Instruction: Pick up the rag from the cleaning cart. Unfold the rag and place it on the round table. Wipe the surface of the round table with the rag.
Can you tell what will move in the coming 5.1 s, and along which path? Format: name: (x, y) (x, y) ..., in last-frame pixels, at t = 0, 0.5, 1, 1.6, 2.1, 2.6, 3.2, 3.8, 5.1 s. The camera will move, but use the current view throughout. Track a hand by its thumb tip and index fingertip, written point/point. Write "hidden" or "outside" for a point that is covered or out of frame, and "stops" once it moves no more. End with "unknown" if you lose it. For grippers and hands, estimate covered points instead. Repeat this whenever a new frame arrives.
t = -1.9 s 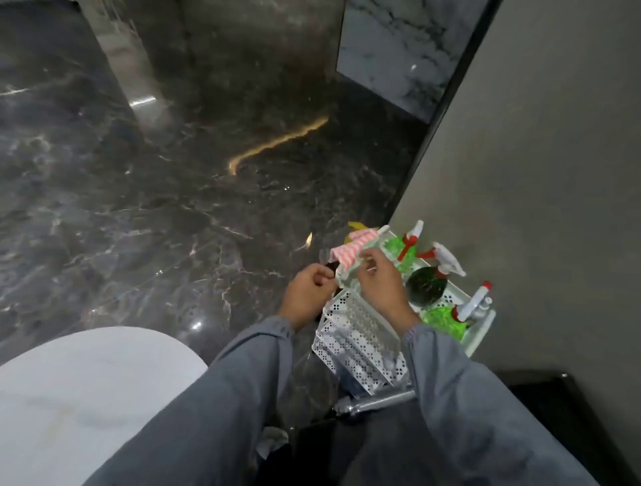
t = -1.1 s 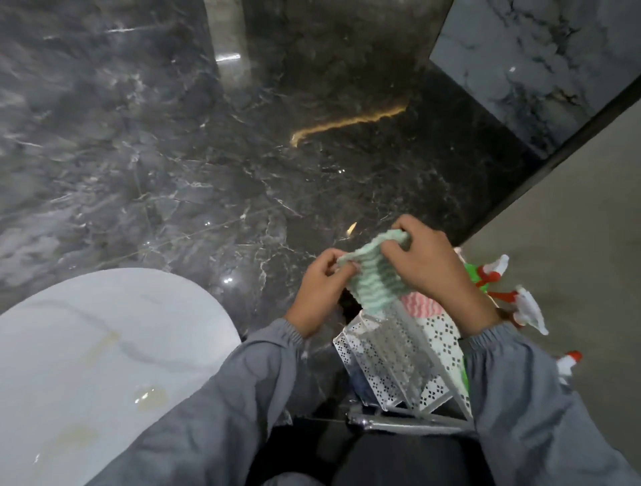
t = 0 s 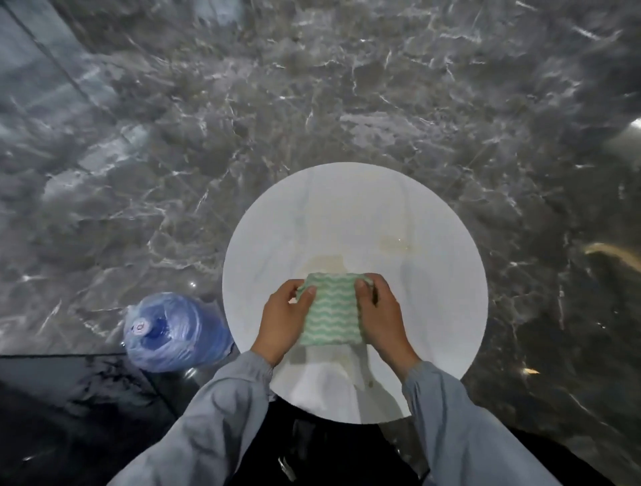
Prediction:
green and white striped rag: (332, 310) (324, 312) (341, 362) (349, 375) (361, 379) (346, 379) (407, 361) (410, 375) (369, 379)
left hand: (312, 286)/(314, 287) (302, 299)/(303, 292) (321, 350)/(321, 350) (323, 373)/(330, 372) (312, 371)/(315, 367) (304, 368)/(305, 358) (317, 369)/(311, 358) (314, 368)/(311, 363) (311, 364)/(310, 366)
right hand: (360, 279)/(355, 282) (336, 291)/(336, 289) (351, 356)/(352, 354) (353, 411)/(346, 390) (352, 392)/(347, 364) (337, 390)/(337, 361) (401, 369)/(408, 343) (402, 382)/(406, 354) (363, 389)/(364, 359)

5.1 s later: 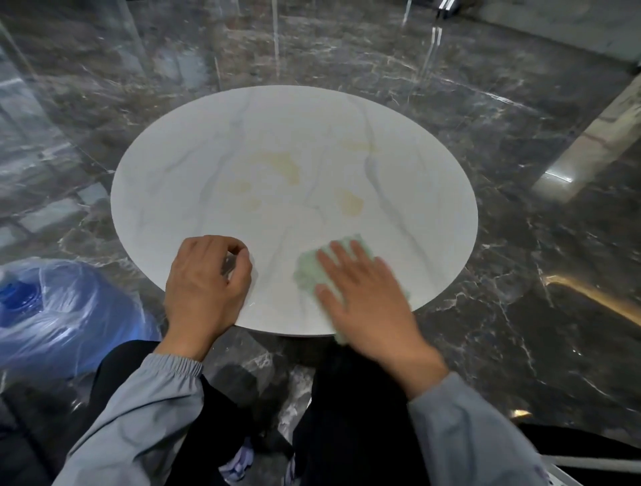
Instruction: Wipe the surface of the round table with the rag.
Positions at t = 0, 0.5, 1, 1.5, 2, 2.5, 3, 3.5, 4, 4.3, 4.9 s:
green and white striped rag: (333, 273) (313, 272) (319, 268) (350, 252) (360, 245) (354, 245) (323, 249) (265, 267) (237, 282) (241, 291) (319, 246)
left hand: (240, 255)/(238, 256) (243, 256)/(242, 258) (246, 256)/(244, 260) (245, 257)/(244, 259) (243, 253)/(241, 257) (228, 247)/(232, 249) (223, 258)/(228, 245) (192, 263)/(201, 250) (162, 247)/(184, 233) (137, 247)/(169, 229) (174, 249)/(179, 233)
right hand: (324, 285)/(323, 248) (300, 288)/(300, 249) (301, 286)/(300, 251) (332, 261)/(335, 231) (344, 253)/(352, 222) (336, 255)/(344, 223) (308, 258)/(311, 226) (244, 286)/(244, 248) (209, 317)/(207, 276) (223, 321)/(216, 276) (301, 255)/(305, 224)

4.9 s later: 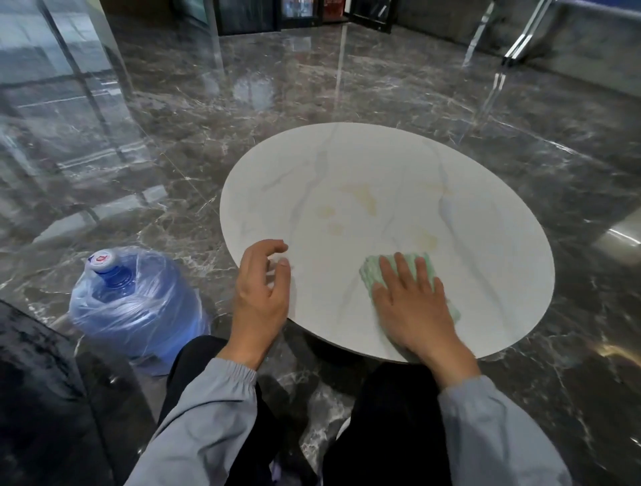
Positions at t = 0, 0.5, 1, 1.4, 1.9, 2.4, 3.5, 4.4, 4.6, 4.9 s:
green and white striped rag: (397, 277) (469, 283) (503, 274) (493, 269) (508, 256) (491, 252) (490, 236) (422, 243) (484, 229) (489, 219)
left hand: (280, 261)/(286, 248) (375, 293)/(375, 286) (392, 311)/(389, 302) (391, 313)/(392, 303) (390, 314)/(392, 303) (390, 313)/(393, 302) stops
right hand: (381, 283)/(385, 254) (462, 287)/(473, 267) (503, 277)/(512, 258) (490, 272)/(498, 250) (511, 259)/(518, 242) (494, 257)/(499, 238) (489, 239)/(493, 224) (419, 253)/(414, 231) (486, 234)/(489, 219) (484, 224)/(488, 210)

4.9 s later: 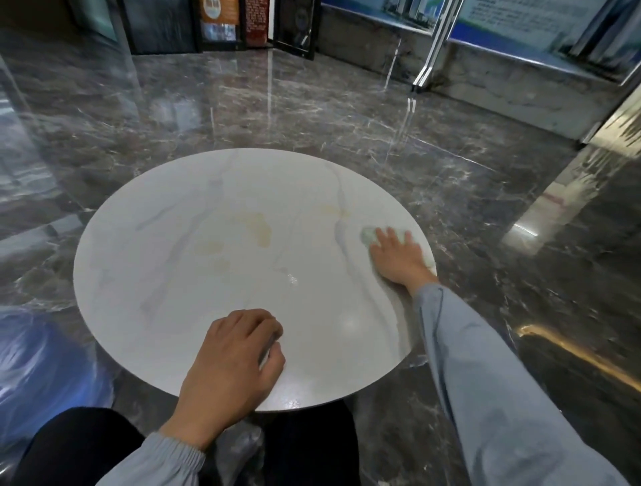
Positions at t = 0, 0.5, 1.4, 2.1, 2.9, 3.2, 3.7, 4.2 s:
green and white striped rag: (381, 238) (368, 250) (224, 300) (241, 278) (164, 299) (165, 299) (163, 335) (115, 326)
left hand: (271, 350)/(276, 343) (273, 351)/(278, 343) (159, 347)/(173, 350) (107, 359)/(91, 331) (95, 345)/(75, 324) (90, 345)/(72, 326) (77, 354)/(54, 334) (55, 335)/(44, 323)
right hand: (375, 244)/(380, 229) (365, 257)/(370, 239) (217, 317)/(219, 281) (228, 288)/(235, 259) (164, 313)/(164, 279) (151, 317)/(152, 281) (157, 363)/(139, 326) (105, 354)/(91, 316)

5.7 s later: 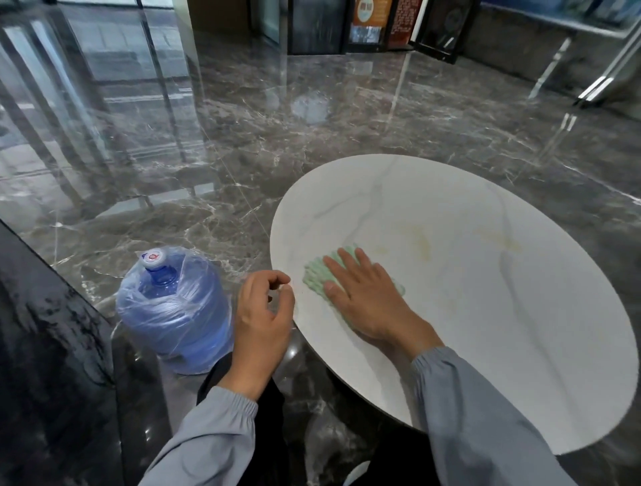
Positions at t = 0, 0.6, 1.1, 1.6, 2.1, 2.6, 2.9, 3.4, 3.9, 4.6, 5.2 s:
green and white striped rag: (335, 273) (451, 273) (453, 253) (398, 244) (452, 253) (344, 236) (428, 228) (360, 222) (303, 217) (300, 218) (427, 232)
left hand: (285, 288)/(288, 283) (381, 325)/(371, 315) (377, 321)/(369, 310) (365, 314)/(357, 307) (378, 309)/(372, 300) (357, 297)/(359, 300) (356, 294)/(360, 300) (350, 295)/(349, 305) (347, 296)/(344, 310) (347, 295)/(346, 303) (374, 310)/(373, 298)
right hand: (330, 282)/(327, 255) (447, 280)/(450, 257) (450, 262)/(453, 243) (400, 255)/(401, 235) (454, 268)/(455, 248) (346, 248)/(339, 228) (416, 232)/(418, 219) (359, 232)/(353, 213) (309, 225)/(296, 208) (298, 234)/(288, 214) (419, 245)/(417, 225)

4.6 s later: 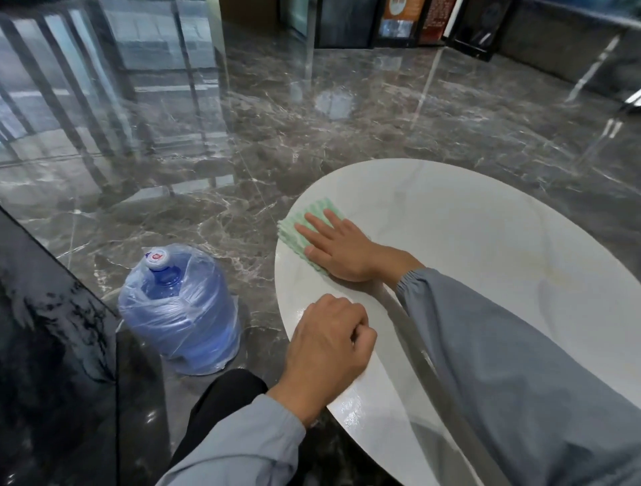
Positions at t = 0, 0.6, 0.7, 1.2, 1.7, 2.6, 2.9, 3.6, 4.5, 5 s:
green and white striped rag: (311, 228) (454, 253) (435, 259) (606, 298) (527, 262) (623, 283) (498, 234) (547, 270) outside (587, 256)
left hand: (357, 325)/(355, 335) (387, 344)/(387, 328) (394, 343)/(395, 327) (416, 354)/(414, 324) (420, 347)/(418, 319) (422, 351)/(417, 322) (424, 349)/(420, 320) (424, 346)/(419, 318) (460, 351)/(456, 304) (451, 301)/(447, 268)
right hand: (308, 247)/(298, 223) (444, 267)/(442, 243) (428, 276)/(425, 250) (589, 304)/(596, 286) (519, 268)/(521, 250) (607, 285)/(614, 273) (485, 241)/(486, 224) (525, 276)/(533, 257) (628, 345)/(638, 327) (563, 256)/(570, 245)

